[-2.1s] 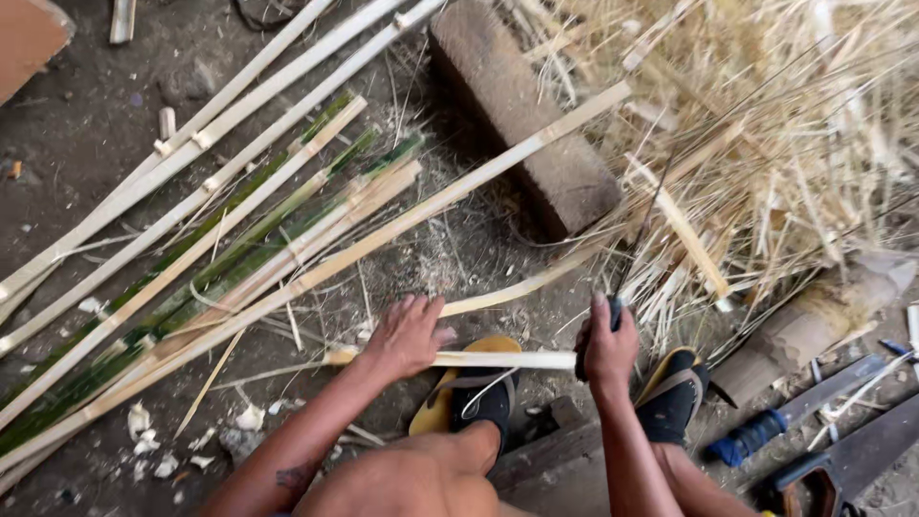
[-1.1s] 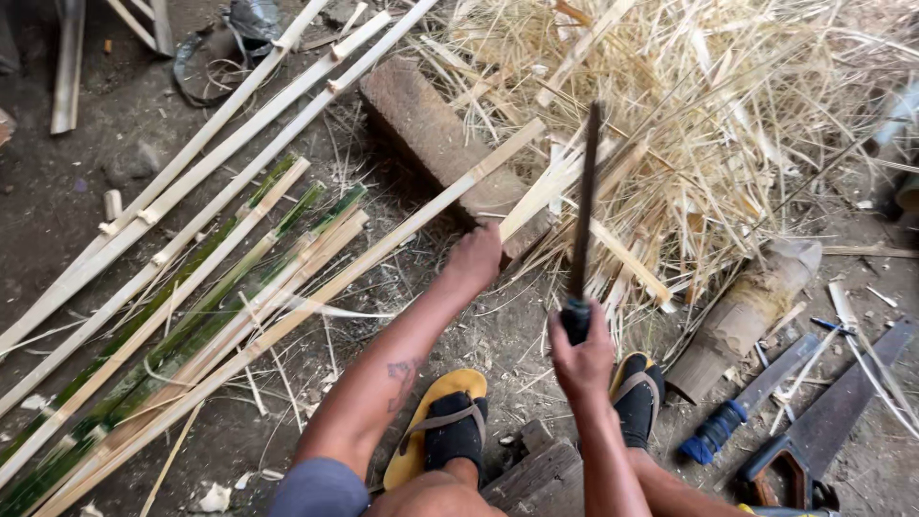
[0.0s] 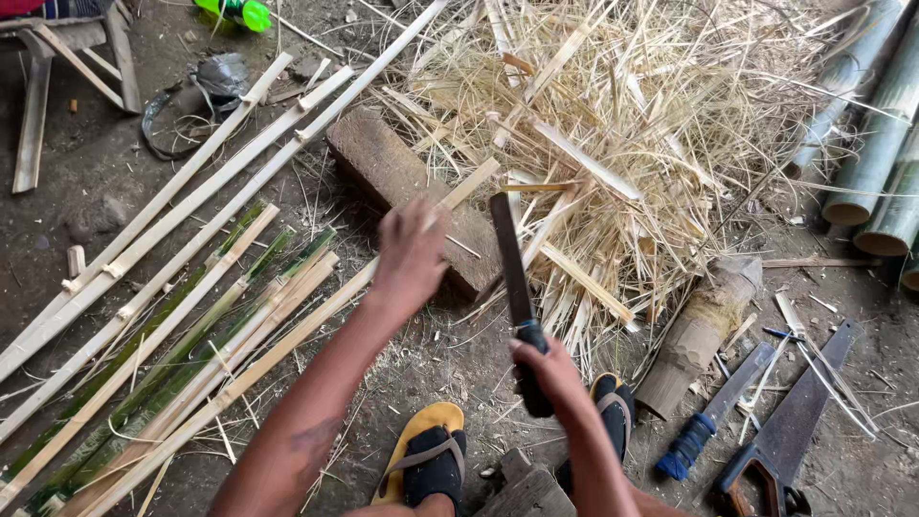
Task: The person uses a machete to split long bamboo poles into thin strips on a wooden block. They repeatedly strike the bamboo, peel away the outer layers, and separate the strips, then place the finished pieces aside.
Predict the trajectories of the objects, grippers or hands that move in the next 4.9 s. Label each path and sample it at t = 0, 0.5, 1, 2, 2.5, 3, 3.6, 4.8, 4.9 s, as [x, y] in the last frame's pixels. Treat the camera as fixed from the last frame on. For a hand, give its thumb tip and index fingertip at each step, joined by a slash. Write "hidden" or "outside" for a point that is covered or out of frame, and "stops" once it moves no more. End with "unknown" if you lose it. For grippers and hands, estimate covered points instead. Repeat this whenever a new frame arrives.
machete with dark handle: [517, 294] [571, 292] [571, 313] [520, 300] [484, 276] [424, 306] [515, 205] [456, 298] [527, 205]
long thin bamboo strip: [251, 373] [309, 342] [404, 260] [460, 219] [525, 166] [520, 157] [533, 143] [544, 154] [534, 156]
left hand: [426, 268]/[439, 215] [321, 347]/[320, 343] [377, 332]/[346, 285] [292, 363]/[269, 336] [350, 324]/[340, 297] [331, 333]/[326, 351] [336, 334]/[330, 351] [348, 327]/[335, 347] [334, 339]/[319, 360]
right hand: [516, 345]/[524, 350] [553, 327]/[558, 336] [543, 345]/[549, 353] [497, 356]/[503, 358] [505, 341]/[532, 324] [469, 328]/[496, 321] [544, 262]/[570, 259] [515, 302]/[536, 295] [559, 252]/[580, 251]

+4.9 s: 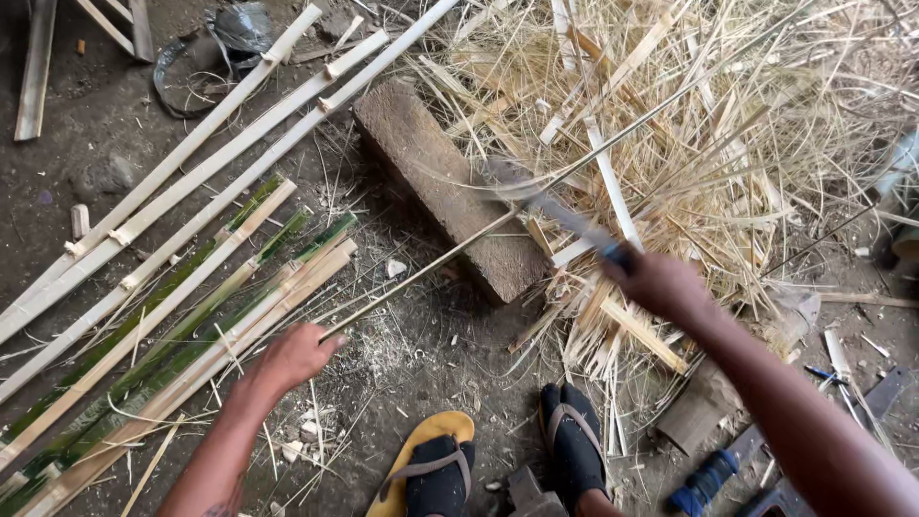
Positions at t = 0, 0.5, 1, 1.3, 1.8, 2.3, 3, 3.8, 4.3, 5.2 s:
machete with dark handle: [567, 220] [709, 163] [526, 265] [614, 206] [562, 236] [624, 187] [531, 252] [664, 183] [505, 269] [677, 174]
long thin bamboo strip: [577, 165] [574, 167] [610, 158] [604, 173] [594, 175] [584, 176] [582, 190] [517, 238] [535, 215] [506, 232]
left hand: [346, 344]/[329, 365] [336, 344]/[327, 362] [402, 321]/[394, 339] [357, 342]/[352, 357] [368, 336]/[362, 348] [340, 357]/[332, 366] [427, 307]/[419, 317] [338, 364]/[326, 383] [378, 322]/[373, 337] [319, 352]/[303, 366]
right hand: [600, 276]/[620, 275] [704, 228]/[735, 231] [561, 325]/[581, 326] [622, 264]/[641, 271] [581, 299]/[600, 300] [635, 252]/[659, 264] [549, 319]/[573, 321] [662, 238]/[690, 250] [532, 341]/[553, 334] [681, 226]/[713, 237]

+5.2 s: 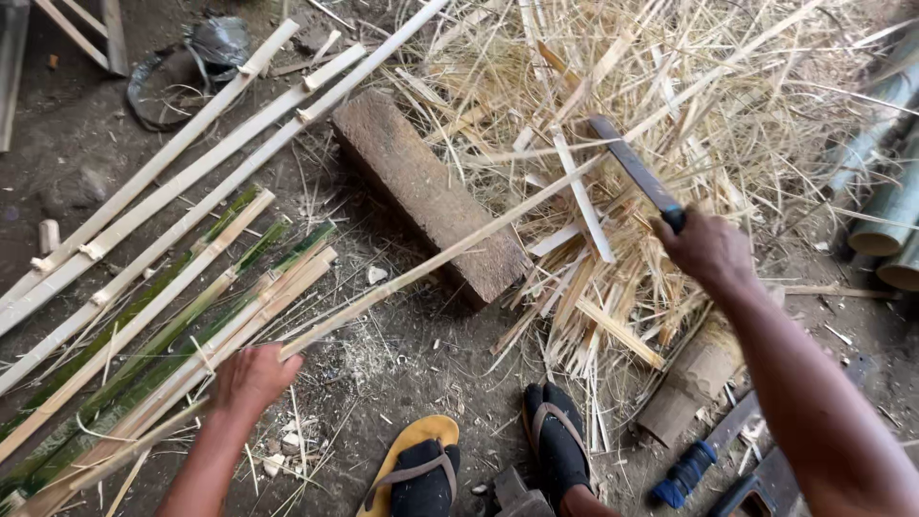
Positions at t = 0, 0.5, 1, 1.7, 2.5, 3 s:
machete with dark handle: [642, 177] [472, 273] [573, 211] [504, 247] [526, 222] [587, 187]
long thin bamboo strip: [481, 234] [495, 212] [480, 235] [496, 217] [468, 228] [429, 248]
left hand: [293, 359]/[275, 374] [360, 329]/[352, 342] [305, 368]/[300, 381] [359, 331]/[344, 350] [325, 346]/[299, 367] [255, 369]/[244, 376]
right hand: [647, 227]/[676, 237] [516, 331]/[540, 325] [582, 267]/[606, 269] [539, 306]/[558, 309] [550, 282]/[570, 284] [606, 241]/[633, 248]

